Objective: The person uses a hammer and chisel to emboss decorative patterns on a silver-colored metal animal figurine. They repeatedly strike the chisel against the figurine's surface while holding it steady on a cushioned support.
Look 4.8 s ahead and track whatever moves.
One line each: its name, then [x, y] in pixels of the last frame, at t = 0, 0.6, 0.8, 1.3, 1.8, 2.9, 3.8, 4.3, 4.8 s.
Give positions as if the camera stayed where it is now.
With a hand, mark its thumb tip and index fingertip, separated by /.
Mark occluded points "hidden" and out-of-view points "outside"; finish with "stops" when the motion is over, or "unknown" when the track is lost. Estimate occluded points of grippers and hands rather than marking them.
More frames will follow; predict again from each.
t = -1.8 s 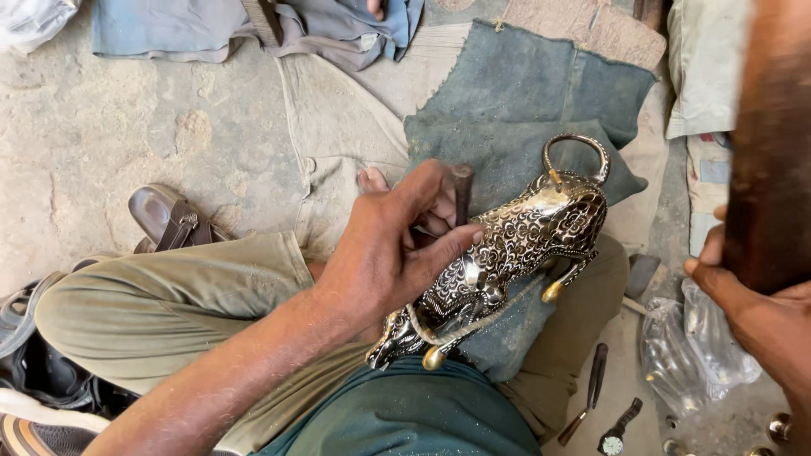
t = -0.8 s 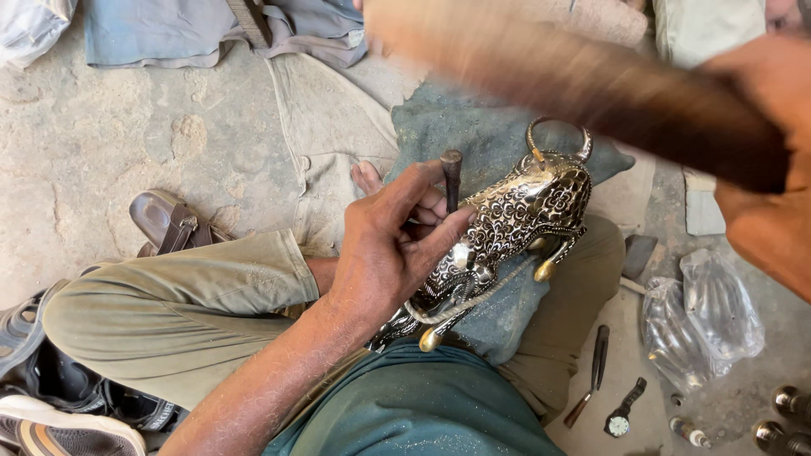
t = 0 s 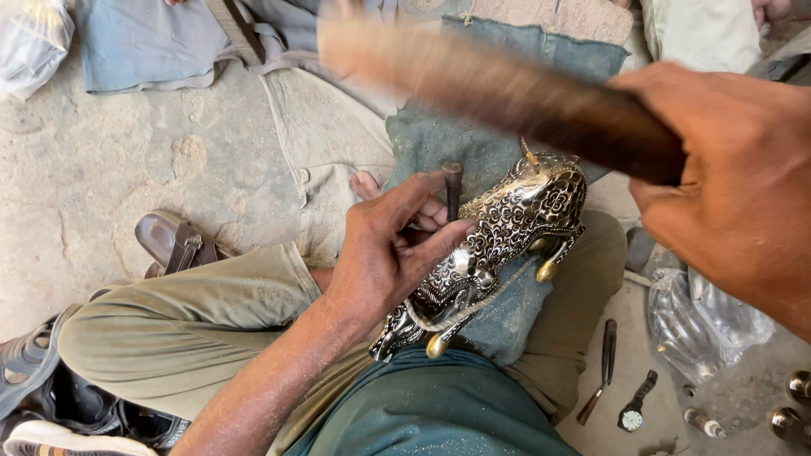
wooden mallet stick: [520, 95] [584, 156] [592, 172] [743, 101] [624, 188] [676, 49] [772, 275] [687, 309] [726, 315]
steel chisel punch: [452, 194] [464, 195] [467, 203] [472, 197] [476, 206] [447, 191] [530, 228] [544, 259] [544, 258]
left hand: [467, 233]/[453, 188] [470, 236]/[465, 181] [475, 235]/[471, 178] [476, 236]/[474, 181] [481, 235]/[483, 182] [468, 225]/[445, 206] [517, 259]/[550, 213] [519, 284]/[570, 240] [517, 279]/[568, 239]
right hand: [640, 162]/[627, 129] [700, 200]/[666, 163] [693, 200]/[675, 161] [695, 194]/[667, 163] [706, 231]/[687, 202] [633, 110]/[606, 64] [724, 281]/[748, 248] [666, 375]/[701, 343] [706, 378]/[735, 357]

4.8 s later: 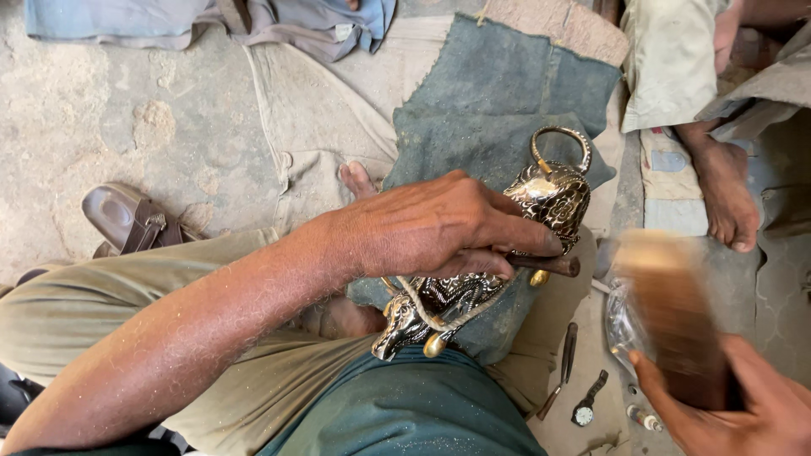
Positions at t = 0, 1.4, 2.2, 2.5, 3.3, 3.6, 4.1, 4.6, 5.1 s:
wooden mallet stick: [678, 323] [757, 306] [691, 283] [726, 320] [617, 270] [706, 275] [721, 254] [586, 204] [732, 225]
steel chisel punch: [541, 263] [548, 252] [558, 240] [543, 235] [534, 243] stops
left hand: [514, 282]/[565, 247] [523, 275]/[569, 239] [535, 270]/[570, 224] [521, 265]/[551, 220] [511, 271]/[548, 234] [511, 268]/[554, 226] [513, 264]/[554, 222] [511, 264]/[548, 221] [507, 262]/[543, 216]
right hand: [657, 378]/[684, 361] [673, 358]/[698, 348] [610, 327]/[626, 311] [627, 339]/[661, 307] [601, 324]/[616, 303] [626, 305]/[648, 283] [627, 287]/[656, 268] [597, 285]/[612, 252] [623, 286]/[652, 272]

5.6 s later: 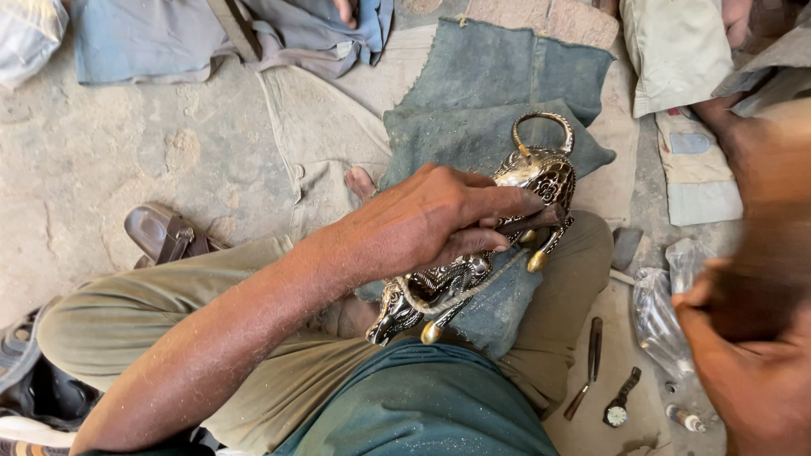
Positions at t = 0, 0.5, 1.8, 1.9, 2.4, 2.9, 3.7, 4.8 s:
wooden mallet stick: [767, 234] [725, 238] [657, 203] [642, 212] [590, 226] [573, 197] [601, 229] [609, 237]
steel chisel punch: [528, 223] [530, 224] [455, 213] [460, 226] [457, 228] [460, 219] [463, 232] [469, 230]
left hand: [509, 250]/[539, 203] [504, 249]/[538, 204] [471, 244]/[453, 210] [471, 249]/[461, 209] [467, 246]/[449, 221] [467, 249]/[459, 210] [467, 253]/[465, 215] [471, 252]/[479, 214]
right hand: [678, 301]/[708, 275] [698, 331]/[709, 301] [749, 278]/[754, 246] [756, 267]/[754, 228] [715, 275]/[689, 214] [693, 259]/[680, 207] [722, 279]/[701, 244] [705, 275]/[693, 236]

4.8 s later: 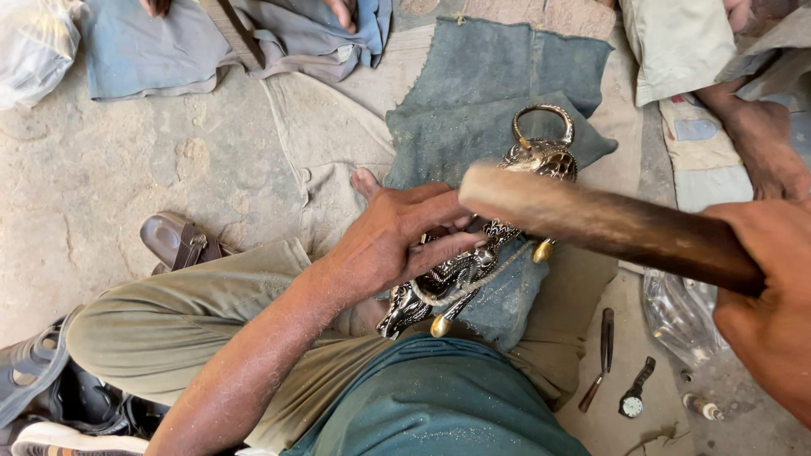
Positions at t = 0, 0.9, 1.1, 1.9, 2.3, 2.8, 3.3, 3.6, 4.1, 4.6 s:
wooden mallet stick: [615, 225] [622, 87] [671, 73] [773, 264] [691, 256] [637, 301] [762, 329] [690, 248] [735, 351] [741, 360]
steel chisel punch: [474, 224] [440, 203] [449, 205] [521, 207] [518, 226] [536, 249] [526, 206] [534, 227] [542, 233] [543, 248]
left hand: [477, 245]/[483, 208] [462, 227]/[435, 224] [469, 231]/[442, 221] [507, 237]/[537, 188] [502, 251]/[533, 209] [509, 262]/[554, 236] [512, 236]/[537, 191] [515, 250]/[551, 208] [516, 253]/[555, 218] [513, 263]/[559, 236]
right hand: [713, 260]/[700, 221] [686, 175]/[703, 125] [678, 174]/[702, 122] [693, 276]/[706, 289] [693, 314]/[715, 284] [637, 341]/[666, 317] [700, 321]/[748, 265] [631, 337]/[660, 299] [663, 320]/[679, 327] [633, 338]/[668, 327]

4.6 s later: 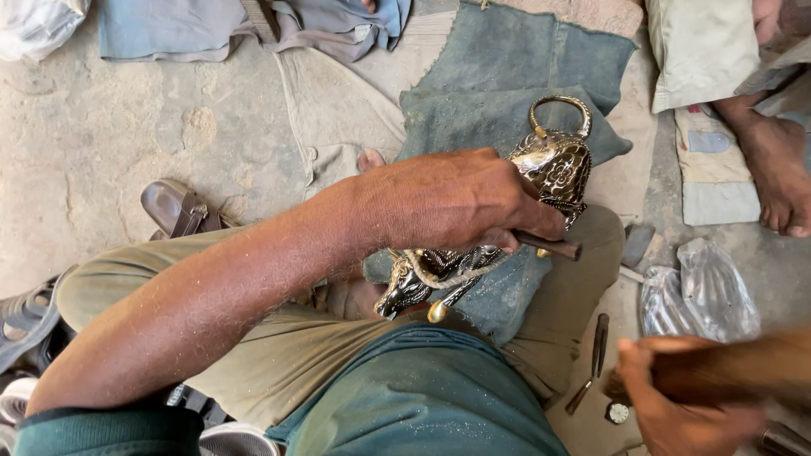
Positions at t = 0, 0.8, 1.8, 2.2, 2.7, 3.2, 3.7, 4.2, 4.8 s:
wooden mallet stick: [735, 374] [578, 308] [576, 319] [602, 351] [570, 364] [560, 387] [593, 393] [549, 378] [565, 374]
steel chisel punch: [547, 244] [380, 202] [434, 248] [394, 198] [384, 181] [385, 180] [415, 287] [474, 306] [509, 317]
thin rope loop: [449, 282] [449, 282] [449, 282] [449, 282] [449, 282] [449, 282] [449, 282] [449, 282] [424, 283]
left hand: [516, 257]/[565, 233] [395, 223]/[396, 205] [428, 262]/[434, 241] [406, 221]/[413, 214] [395, 204]/[409, 208] [394, 201]/[405, 212] [411, 291]/[414, 290] [585, 364]/[592, 348] [501, 333]/[510, 311]
right hand: [628, 344]/[664, 336] [544, 310]/[554, 304] [548, 315]/[554, 309] [574, 346]/[575, 331] [553, 366]/[550, 337] [551, 393]/[540, 361] outside/[543, 386] outside/[502, 398] outside/[507, 396]

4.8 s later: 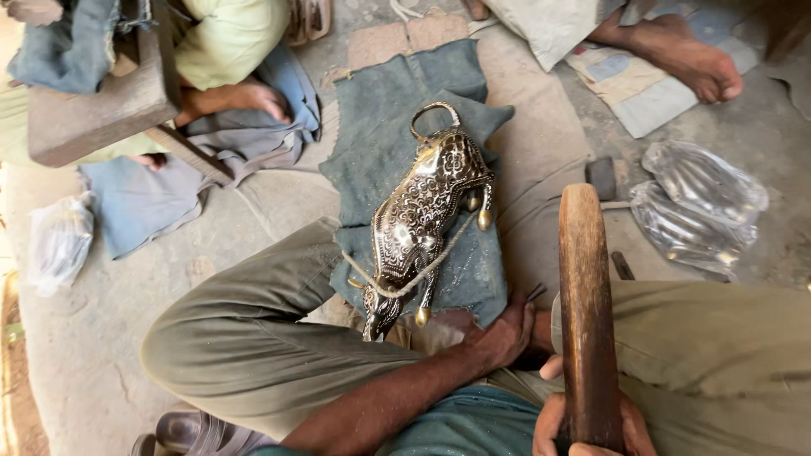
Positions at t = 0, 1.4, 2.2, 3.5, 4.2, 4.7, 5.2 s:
wooden mallet stick: [587, 317] [510, 262] [529, 265] [605, 257] [627, 154] [613, 129] [570, 153]
steel chisel punch: [532, 296] hidden hidden [435, 133] [481, 143] [478, 145] [474, 145]
engraved metal bull figurine: [418, 218] [418, 218] [428, 252] [424, 210] stops
cloth-covered wooden support: [395, 142] [395, 142] [384, 171] [359, 107] stops
thin rope loop: [399, 293] [439, 282] stops
left hand: [533, 315]/[531, 290] [329, 361]/[336, 362] [368, 310]/[389, 306] [448, 162]/[450, 142] [479, 171]/[498, 126] [473, 170]/[488, 129] [464, 178]/[474, 131]
right hand: [570, 453]/[551, 365] [496, 293]/[488, 267] [517, 277]/[504, 265] [585, 295]/[597, 272] [587, 228]/[594, 200] [592, 198]/[596, 170] [596, 190]/[601, 162]

